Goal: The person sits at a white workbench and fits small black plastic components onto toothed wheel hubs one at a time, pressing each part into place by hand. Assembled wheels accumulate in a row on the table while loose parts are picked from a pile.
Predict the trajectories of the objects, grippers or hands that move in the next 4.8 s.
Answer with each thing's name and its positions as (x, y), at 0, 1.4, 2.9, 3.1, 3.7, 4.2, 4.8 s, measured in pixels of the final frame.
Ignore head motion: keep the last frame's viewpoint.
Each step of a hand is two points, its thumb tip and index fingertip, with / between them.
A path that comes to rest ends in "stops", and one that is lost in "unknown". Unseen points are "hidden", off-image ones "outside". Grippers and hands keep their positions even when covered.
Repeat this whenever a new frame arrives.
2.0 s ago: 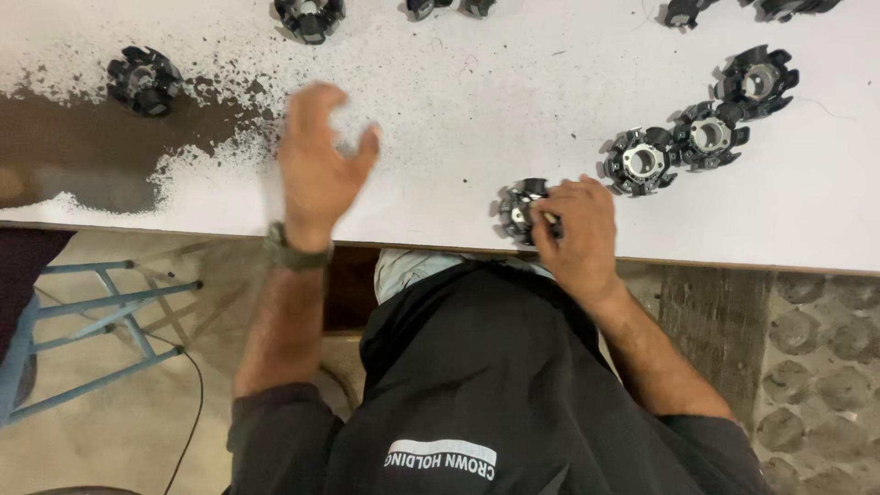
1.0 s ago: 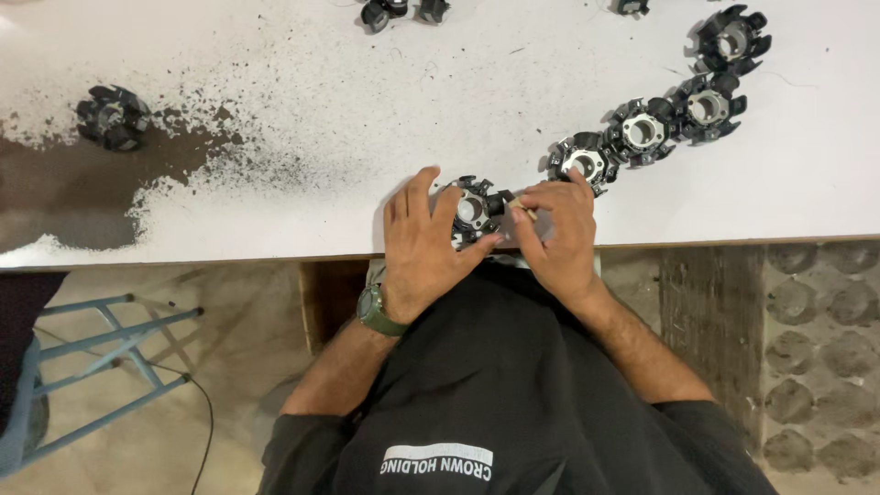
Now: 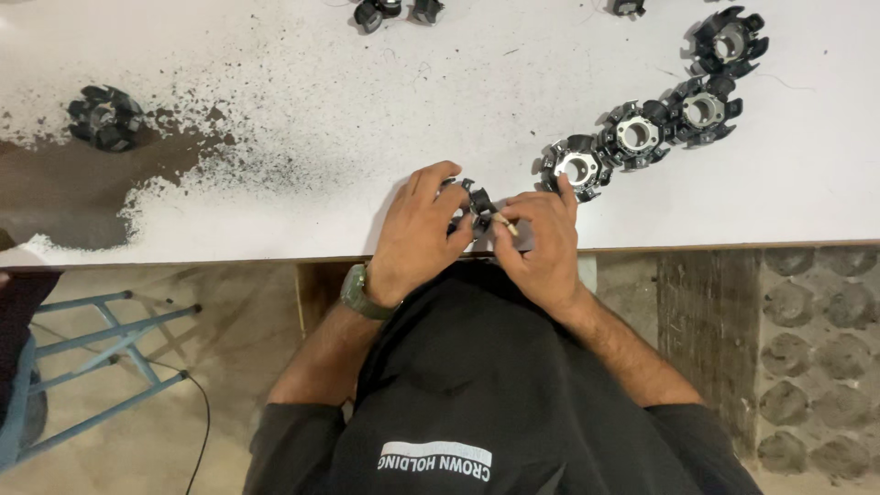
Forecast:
small blade with taped grip: (505, 221) (495, 229) (500, 213) (497, 212) (492, 222) (494, 221) (529, 203)
left hand: (466, 218)/(465, 200) (465, 218)/(458, 217) (455, 205)/(458, 191) (448, 206)/(452, 195) (454, 206)/(455, 197) (453, 210)/(452, 201) (457, 221)/(454, 211)
right hand: (500, 224)/(507, 213) (489, 228)/(489, 218) (491, 211)/(493, 201) (489, 211)/(491, 201) (483, 221)/(483, 211) stops

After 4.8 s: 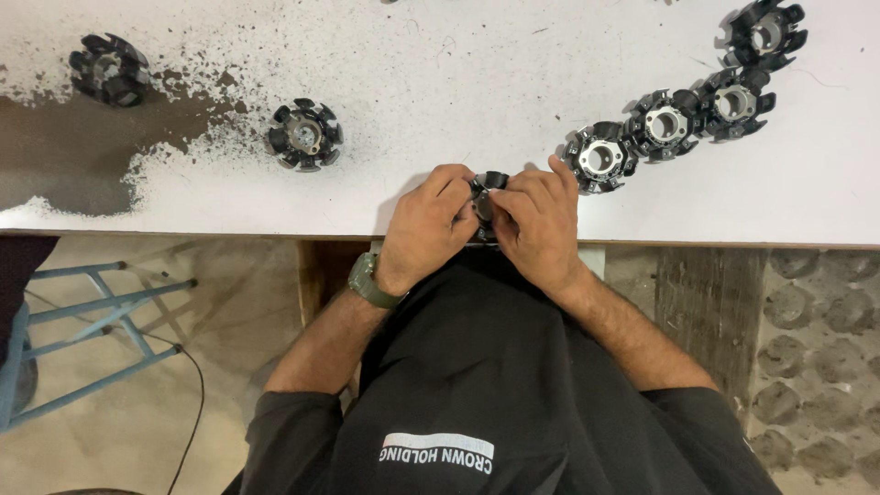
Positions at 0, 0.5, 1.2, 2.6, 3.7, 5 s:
black toothed wheel hub: (485, 206) (548, 182) (576, 161) (584, 153) stops
black toothed wheel hub: (304, 135) (330, 138) (450, 199) (453, 202) (455, 205) (456, 210)
small blade with taped grip: (543, 191) (573, 178) (581, 178) (485, 207) (492, 202) (481, 216)
left hand: (468, 205)/(466, 195) (356, 163)/(291, 85) (452, 209)/(450, 182) (451, 199)/(446, 198) (439, 198)/(437, 188) (435, 198)/(434, 186)
right hand: (499, 204)/(495, 196) (563, 177)/(572, 169) (569, 175)/(582, 167) (477, 209)/(479, 196) (483, 199)/(483, 189) (473, 212)/(470, 203)

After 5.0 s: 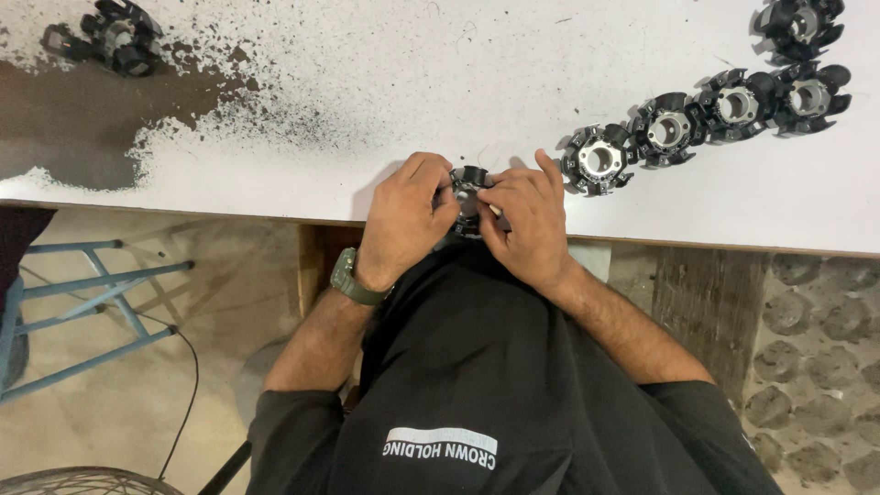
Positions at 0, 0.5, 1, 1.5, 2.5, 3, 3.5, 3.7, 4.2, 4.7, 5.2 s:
black toothed wheel hub: (467, 202) (469, 201) (540, 104) stops
black toothed wheel hub: (122, 36) (122, 36) (113, 34) (213, 52) (478, 196) (492, 204) (486, 199) stops
small blade with taped grip: (492, 209) (521, 194) (553, 177) (535, 167) (516, 189) (522, 207) (509, 211) (507, 208) (510, 206) (506, 211) (513, 196)
left hand: (446, 189)/(446, 176) (453, 195)/(450, 184) (201, 25)/outside (282, 69)/outside (438, 206)/(426, 200) (487, 205)/(482, 183) (475, 198)/(474, 186) (477, 200)/(477, 189) (477, 195)/(472, 192) (477, 193)/(470, 196) (472, 187)/(470, 166)
right hand: (484, 205)/(482, 196) (482, 201)/(480, 191) (540, 168)/(544, 162) (529, 170)/(530, 162) (506, 187)/(511, 179) (514, 206)/(520, 192) (499, 208)/(505, 195) (499, 206)/(505, 194) (501, 205)/(506, 193) (498, 203)/(498, 194) (503, 194)/(509, 186)

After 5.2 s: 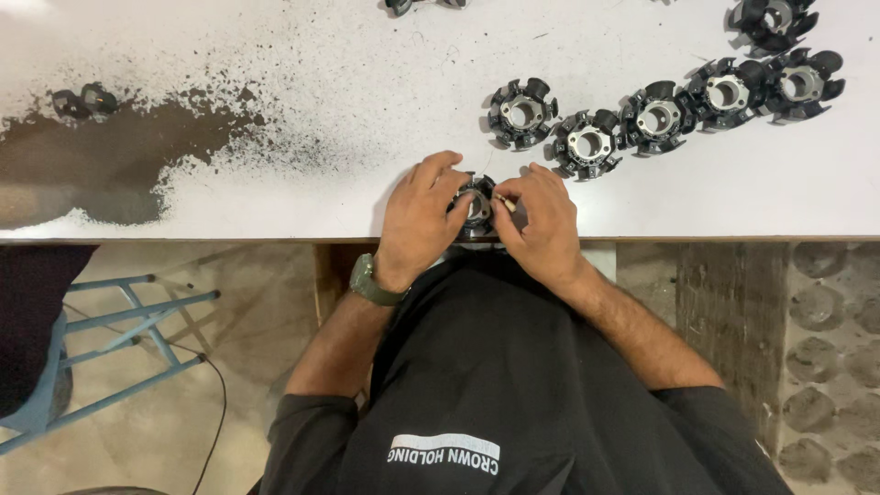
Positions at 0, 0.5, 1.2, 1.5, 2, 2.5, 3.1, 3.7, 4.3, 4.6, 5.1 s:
black toothed wheel hub: (657, 117) (657, 117) (657, 117) (657, 117) (657, 117) (657, 117) (657, 117) (711, 105) (801, 71) (874, 74) outside
black toothed wheel hub: (725, 94) (725, 94) (725, 94) (725, 94) (725, 94) (725, 94) (725, 94) (755, 98) (786, 81) (851, 84) hidden
black toothed wheel hub: (800, 85) (800, 85) (800, 85) (800, 85) (800, 85) (800, 85) (800, 85) (800, 85) (759, 94) (815, 96) hidden
black toothed wheel hub: (588, 143) (588, 143) (588, 143) (588, 143) (588, 143) (588, 143) (588, 143) (588, 143) (596, 154) (620, 134) hidden
black toothed wheel hub: (523, 113) (523, 113) (523, 113) (523, 113) (523, 113) (523, 113) (523, 113) (535, 114) (604, 145) (629, 127) hidden
black toothed wheel hub: (474, 208) (470, 208) (475, 213) (475, 213) (475, 213) (478, 210) (491, 198) (532, 100) (602, 137) (629, 119) outside
small blade with taped grip: (507, 203) (507, 203) (501, 219) (499, 216) (497, 219) (570, 211) (652, 202) (663, 193) stops
left hand: (467, 198)/(463, 178) (457, 191)/(456, 179) (459, 197)/(457, 188) (456, 204)/(455, 195) (454, 207)/(454, 200) (459, 209)/(457, 203) (518, 233)/(508, 164) (549, 154)/(555, 62) (600, 193)/(639, 104) (632, 177)/(679, 79) (756, 146)/(803, 33)
right hand: (497, 202)/(501, 194) (496, 202)/(499, 193) (487, 218)/(491, 205) (487, 216)/(488, 201) (486, 215)/(485, 204) (486, 213)/(486, 202) (639, 205)/(653, 195) (658, 156)/(687, 129) (710, 108)/(764, 89) (783, 104)/(849, 78) (745, 187)/(767, 168)

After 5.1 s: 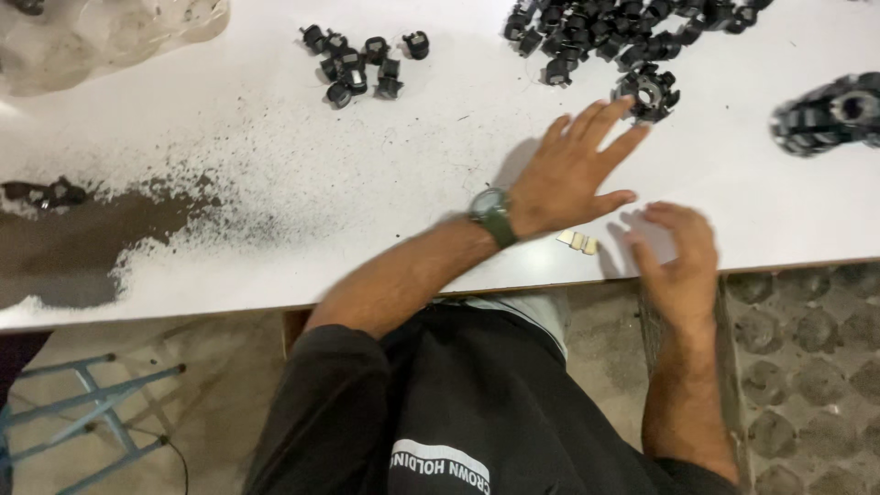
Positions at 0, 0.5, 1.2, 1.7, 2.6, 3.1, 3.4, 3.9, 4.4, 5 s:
small blade with taped grip: (577, 241) (580, 211) (513, 224) (519, 233) (468, 241) (460, 272) (450, 274) (454, 282) (457, 296) (451, 284)
small black plastic bobbin: (63, 194) (25, 190) (284, 216) (428, 231) (444, 257) stops
small black plastic bobbin: (33, 194) hidden hidden (417, 211) stops
small black plastic bobbin: (11, 190) (213, 194) (423, 198) (437, 202) stops
left hand: (641, 199)/(655, 113) (57, 129)/outside (455, 252)/(457, 206) (416, 257)/(424, 218) (425, 272)/(441, 245) (432, 270)/(427, 259) (429, 271)/(426, 261) (434, 272)/(433, 264) (428, 270)/(426, 265) (427, 269)/(429, 263)
right hand: (645, 231)/(657, 215) (582, 215)/(598, 211) (512, 227)/(524, 223) (523, 242)/(534, 230) (450, 271)/(458, 250) (462, 278)/(464, 265) (455, 279)/(453, 269) (453, 279)/(451, 268) (453, 283)/(451, 279) (452, 276)/(447, 270)

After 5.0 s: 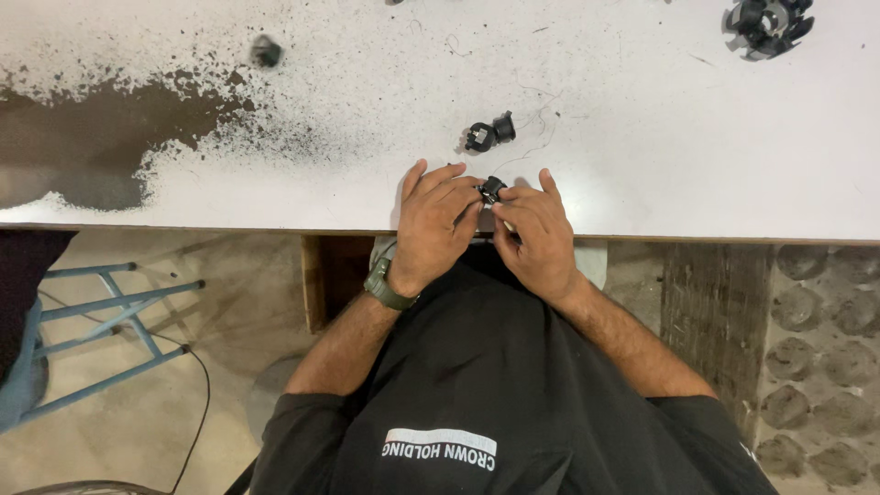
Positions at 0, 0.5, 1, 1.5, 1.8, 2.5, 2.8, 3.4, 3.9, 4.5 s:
small blade with taped grip: (505, 224) (522, 163) (523, 170) (510, 174) (516, 172) (513, 231) (568, 183) (531, 179) (537, 178) (520, 236)
small black plastic bobbin: (491, 190) (485, 184) (494, 193) (496, 198) (494, 199) (502, 200) (558, 157) (600, 139) stops
small black plastic bobbin: (480, 136) (480, 136) (480, 136) (480, 136) (480, 136) (480, 136) (480, 136) (517, 204) (509, 202) (507, 202)
left hand: (474, 207)/(478, 199) (474, 189)/(469, 169) (473, 197)/(471, 188) (480, 201)/(480, 193) (474, 204)/(468, 200) (485, 210)/(478, 206) (481, 152)/(459, 123) (503, 222)/(509, 193) (489, 218)/(488, 208) (487, 217)/(488, 209)
right hand: (501, 217)/(499, 210) (498, 209)/(508, 178) (497, 210)/(507, 187) (494, 217)/(501, 191) (501, 217)/(507, 193) (505, 223)/(507, 216) (560, 186)/(564, 176) (517, 222)/(520, 188) (510, 219)/(522, 197) (511, 230)/(514, 218)

